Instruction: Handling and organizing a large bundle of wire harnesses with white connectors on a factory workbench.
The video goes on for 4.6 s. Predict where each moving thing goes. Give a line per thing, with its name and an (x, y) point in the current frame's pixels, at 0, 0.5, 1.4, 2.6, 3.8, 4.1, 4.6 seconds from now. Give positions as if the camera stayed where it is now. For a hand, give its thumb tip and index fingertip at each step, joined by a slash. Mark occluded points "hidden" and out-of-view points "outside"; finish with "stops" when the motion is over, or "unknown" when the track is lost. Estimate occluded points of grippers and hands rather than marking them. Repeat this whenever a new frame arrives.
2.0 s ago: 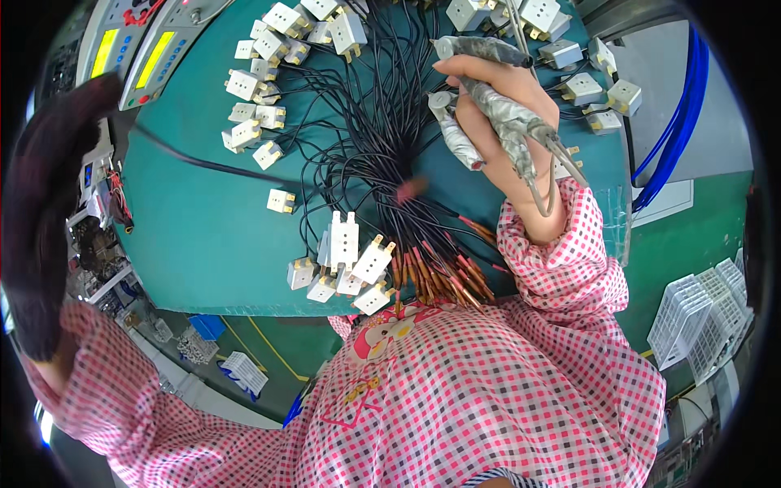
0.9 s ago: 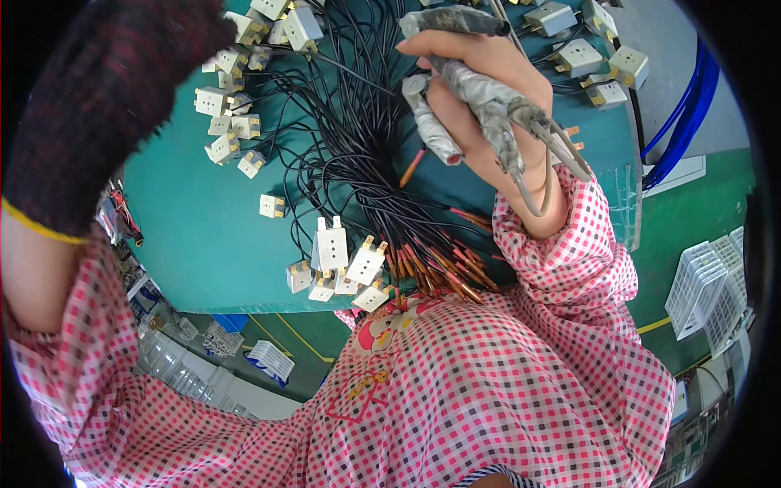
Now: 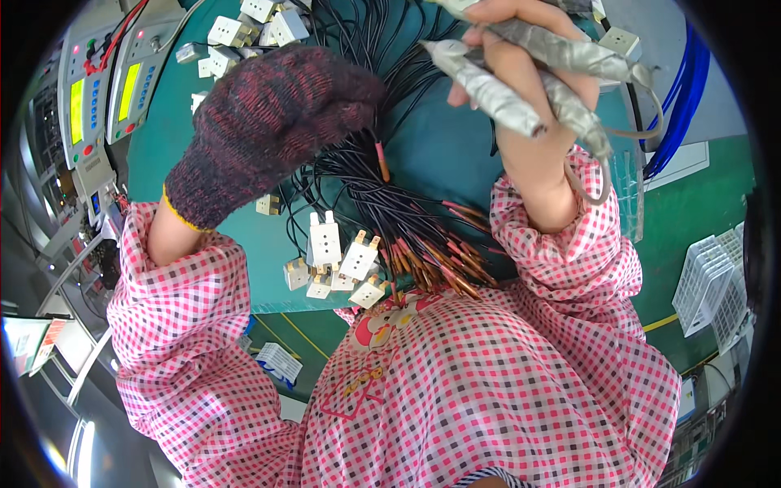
bunch of tape-wrapped test probes: (537, 79) (513, 68) (474, 54) (479, 62) (451, 46) outside (249, 75)
left hand: (359, 121)/(370, 94) (382, 186)/(401, 163) (352, 198)/(367, 183) (325, 193)/(339, 162) (276, 168)/(258, 151) (305, 136)/(293, 111) (254, 87)/(236, 68)
right hand: (488, 43)/(483, 17) (461, 27)/(444, 8) (429, 26)/(412, 2) (428, 36)/(413, 17) (429, 36)/(394, 6) outside (235, 76)/(204, 80)

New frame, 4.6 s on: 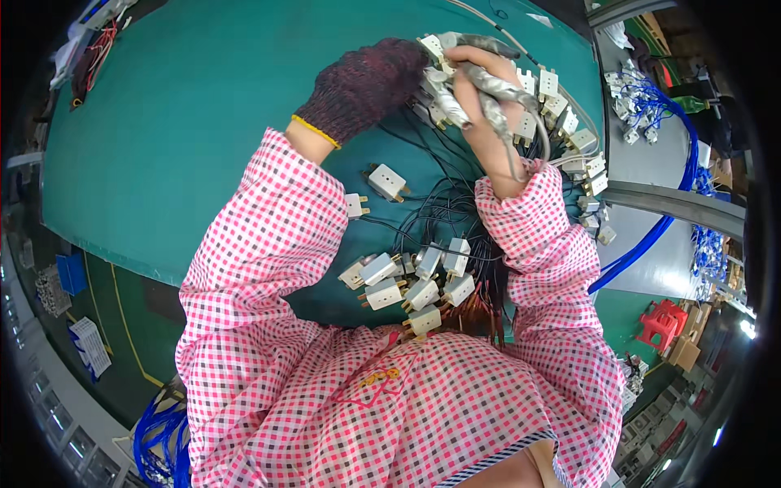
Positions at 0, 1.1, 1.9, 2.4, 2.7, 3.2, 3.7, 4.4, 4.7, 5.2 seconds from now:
bunch of tape-wrapped test probes: (476, 88) (458, 84) (453, 104) (451, 102) (478, 77) (488, 80) (476, 107) (472, 104) (478, 103) (467, 105)
white connector with black wire: hidden (388, 99) (391, 125) (389, 129) (352, 173) (346, 187) stops
white connector with black wire: hidden hidden hidden hidden (439, 117) (421, 118) (413, 142) (412, 142) (415, 151) (410, 154)
left hand: (420, 79)/(422, 56) (442, 77)/(446, 52) (386, 135)/(392, 101) (381, 137)/(380, 101) (328, 128)/(351, 146) (402, 144)/(404, 104) (382, 177)/(390, 127) (382, 180)/(386, 130) (379, 187)/(383, 132) (376, 188)/(380, 133)
right hand: (462, 74)/(457, 54) (434, 90)/(413, 80) (439, 124)/(408, 112) (433, 118)/(407, 111) (457, 77)/(436, 58) (466, 89)/(439, 66) (468, 131)/(432, 122) (465, 134)/(429, 124) (475, 144)/(430, 130) (463, 144)/(424, 133)

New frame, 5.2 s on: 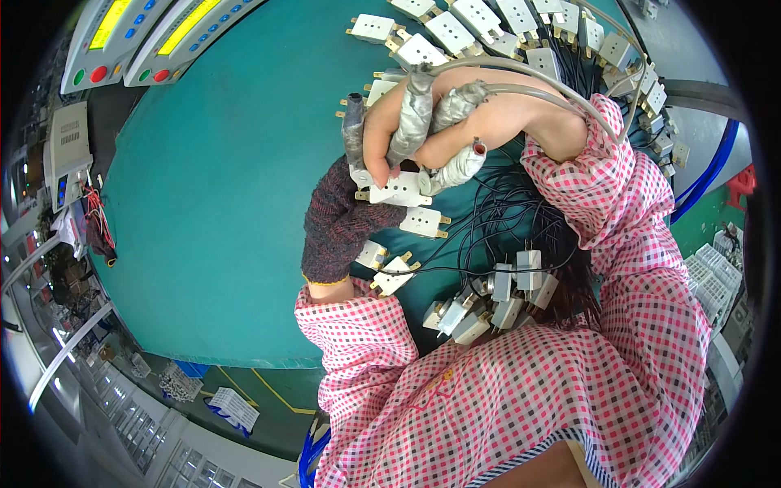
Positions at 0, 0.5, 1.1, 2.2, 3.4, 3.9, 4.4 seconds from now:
bunch of tape-wrapped test probes: (417, 122) (418, 63) (365, 58) (376, 119) outside (367, 61) (405, 82)
white connector with black wire: (400, 189) (427, 274) stops
white connector with black wire: hidden hidden (336, 120) (350, 168) (378, 306) stops
white connector with black wire: hidden hidden hidden hidden (357, 88) (381, 155) (403, 165)
left hand: (398, 215)/(375, 161) (413, 273)/(432, 239) (349, 136)/(313, 105) (347, 178)/(331, 152) (352, 150)/(344, 146) (386, 161)/(358, 123) (385, 181)/(367, 140)
right hand: (435, 166)/(394, 180) (418, 94)/(373, 100) (358, 82)/(336, 89) (381, 162)/(344, 153) (360, 14)/(324, 11) (382, 91)/(348, 108) (414, 112)/(388, 133)

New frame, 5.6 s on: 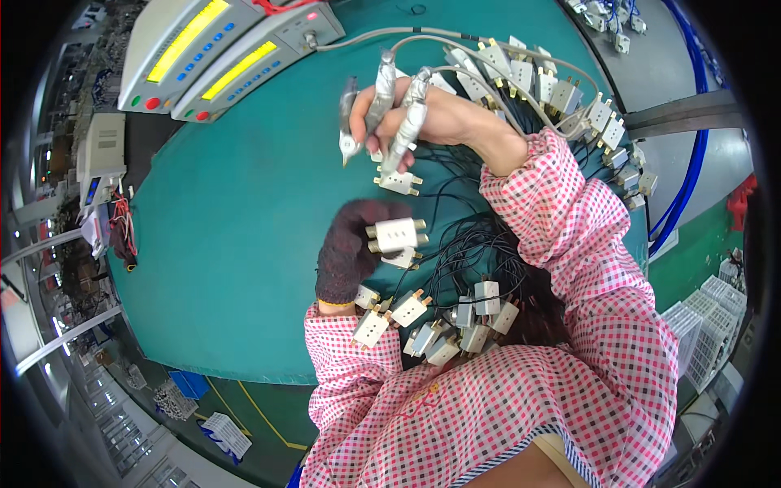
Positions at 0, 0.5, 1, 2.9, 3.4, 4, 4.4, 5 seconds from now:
bunch of tape-wrapped test probes: (384, 112) (370, 113) (378, 145) (382, 172) (381, 176) (387, 109) (391, 71) (382, 129)
white connector with black wire: (395, 234) (447, 295) stops
white connector with black wire: (398, 181) (398, 181) (374, 217) (386, 221) (387, 223) (383, 239) (426, 306) (426, 306)
white connector with black wire: hidden hidden hidden hidden hidden (374, 154) (374, 154) (366, 198)
left hand: (363, 237)/(387, 219) (384, 198)/(364, 165) (384, 230)/(367, 185) (397, 235)/(373, 188) (397, 240)/(381, 197) (392, 255)/(384, 213) (379, 201)/(347, 156) (363, 207)/(356, 172)
right hand: (377, 139)/(356, 147) (372, 131)/(352, 141) (390, 178)/(369, 188) (401, 201)/(378, 211) (401, 204)/(377, 216) (385, 140)/(362, 144) (386, 87)/(364, 92) (385, 160)/(363, 169)

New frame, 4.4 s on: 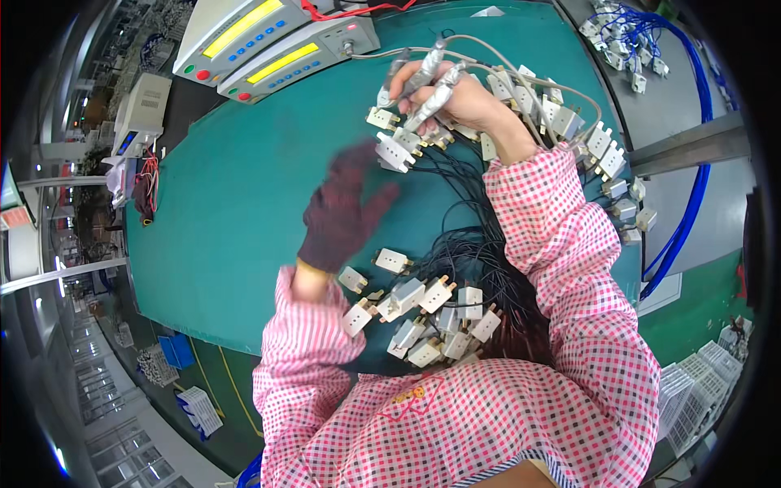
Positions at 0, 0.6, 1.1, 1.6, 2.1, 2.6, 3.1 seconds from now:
bunch of tape-wrapped test probes: (421, 83) (405, 130) (405, 139) (401, 143) (398, 148) (395, 152) (414, 84)
white connector with black wire: (394, 152) (381, 189) (386, 198) (388, 197) (387, 200) (386, 201) (442, 304)
left hand: (392, 193)/(372, 149) (377, 196)/(378, 167) (373, 200)/(377, 184) (374, 197)/(380, 184) (377, 201)/(378, 183) (379, 200)/(380, 182) (382, 317)/(406, 318)
right hand: (414, 95)/(395, 97) (402, 156)/(383, 161) (403, 161)/(381, 160) (404, 170)/(381, 170) unknown

